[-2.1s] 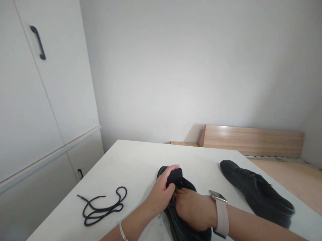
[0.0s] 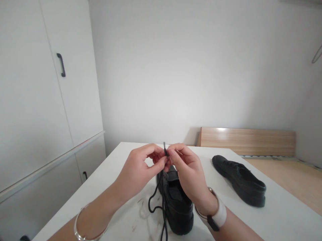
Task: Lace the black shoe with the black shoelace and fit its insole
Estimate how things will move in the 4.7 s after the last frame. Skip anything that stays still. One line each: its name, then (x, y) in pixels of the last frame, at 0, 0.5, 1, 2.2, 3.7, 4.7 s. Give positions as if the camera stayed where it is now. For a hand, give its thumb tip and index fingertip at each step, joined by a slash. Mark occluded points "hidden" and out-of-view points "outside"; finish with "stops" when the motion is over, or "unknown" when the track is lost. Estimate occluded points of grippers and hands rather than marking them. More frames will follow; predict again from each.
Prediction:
black leather shoe: (175, 199) (175, 199) (175, 199) (171, 176) (170, 186) (170, 185)
black shoelace: (162, 194) (159, 190) (172, 157) (166, 165) (162, 168) (159, 157)
left hand: (164, 157)/(166, 162) (154, 123)/(152, 123) (124, 129)/(127, 130) (159, 174)/(161, 178) (161, 177)/(165, 168) (156, 172)/(163, 166)
right hand: (169, 152)/(168, 154) (205, 121)/(201, 126) (238, 134)/(237, 143) (177, 167)/(178, 171) (171, 172)/(167, 177) (185, 132)/(186, 133)

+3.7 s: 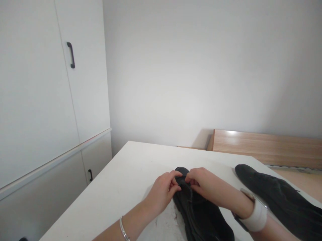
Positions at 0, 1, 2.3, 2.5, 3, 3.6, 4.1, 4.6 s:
black leather shoe: (200, 209) (199, 205) (198, 203) (196, 203) (200, 206) (191, 195) stops
black shoelace: (183, 178) (197, 168) (212, 158) (210, 158) (231, 153) (234, 145) (246, 165) (214, 177)
left hand: (179, 188)/(183, 178) (173, 182)/(180, 175) (195, 160)/(198, 175) (190, 152)/(201, 168) (206, 198)/(206, 185) (208, 159)/(202, 156) (249, 118)/(247, 125) (161, 118)/(162, 124)
right hand: (193, 184)/(188, 190) (230, 134)/(230, 135) (243, 114)/(239, 116) (236, 126)/(232, 130) (258, 85)/(261, 88) (255, 74)/(259, 77) (263, 88)/(268, 89) (307, 128)/(296, 142)

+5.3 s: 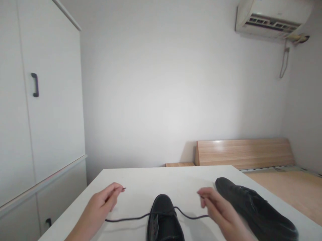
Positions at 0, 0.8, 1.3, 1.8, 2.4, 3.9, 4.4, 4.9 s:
black leather shoe: (165, 221) (165, 219) (164, 219) (166, 235) outside stops
black shoelace: (164, 213) (167, 212) (167, 212) (167, 213) (166, 215) (169, 221) (171, 220) (172, 218)
right hand: (204, 198)/(201, 196) (182, 216)/(181, 224) (180, 216)/(179, 225) unknown

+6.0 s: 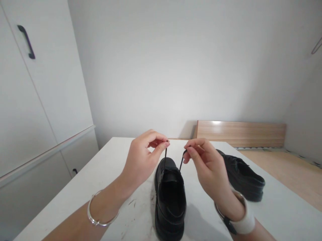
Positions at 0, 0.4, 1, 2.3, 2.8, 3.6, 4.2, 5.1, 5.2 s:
black shoelace: (172, 167) (175, 166) (170, 168) (169, 172) (175, 172) (174, 167) (174, 170) (177, 170) (177, 172)
left hand: (169, 145)/(171, 147) (181, 151)/(178, 151) (154, 148)/(155, 148) (165, 182)/(170, 175) (168, 164)/(170, 168) (174, 168)/(175, 170) (175, 174)/(179, 177) (180, 173)/(176, 171) (183, 175)/(179, 176)
right hand: (187, 149)/(185, 150) (179, 149)/(177, 149) (194, 151)/(193, 152) (181, 183)/(171, 177) (183, 163)/(181, 165) (181, 156)/(180, 157) (174, 164)/(169, 168) (184, 171)/(184, 177) (182, 170)/(181, 177)

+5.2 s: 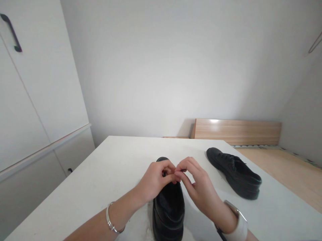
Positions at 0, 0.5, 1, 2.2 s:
black shoelace: (174, 172) (174, 173) hidden (168, 176)
left hand: (180, 175)/(176, 175) (174, 175)/(175, 177) (169, 177)/(176, 181) (164, 189)/(168, 165)
right hand: (178, 170)/(177, 178) (180, 175)/(176, 180) (178, 174)/(173, 175) (175, 188)/(174, 168)

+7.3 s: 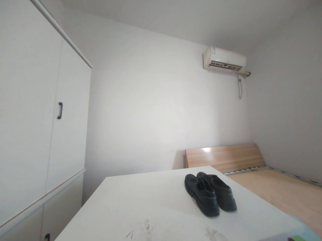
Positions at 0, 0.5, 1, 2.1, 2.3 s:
black leather shoe: (200, 193) (199, 193) (193, 195) (154, 211) (155, 210)

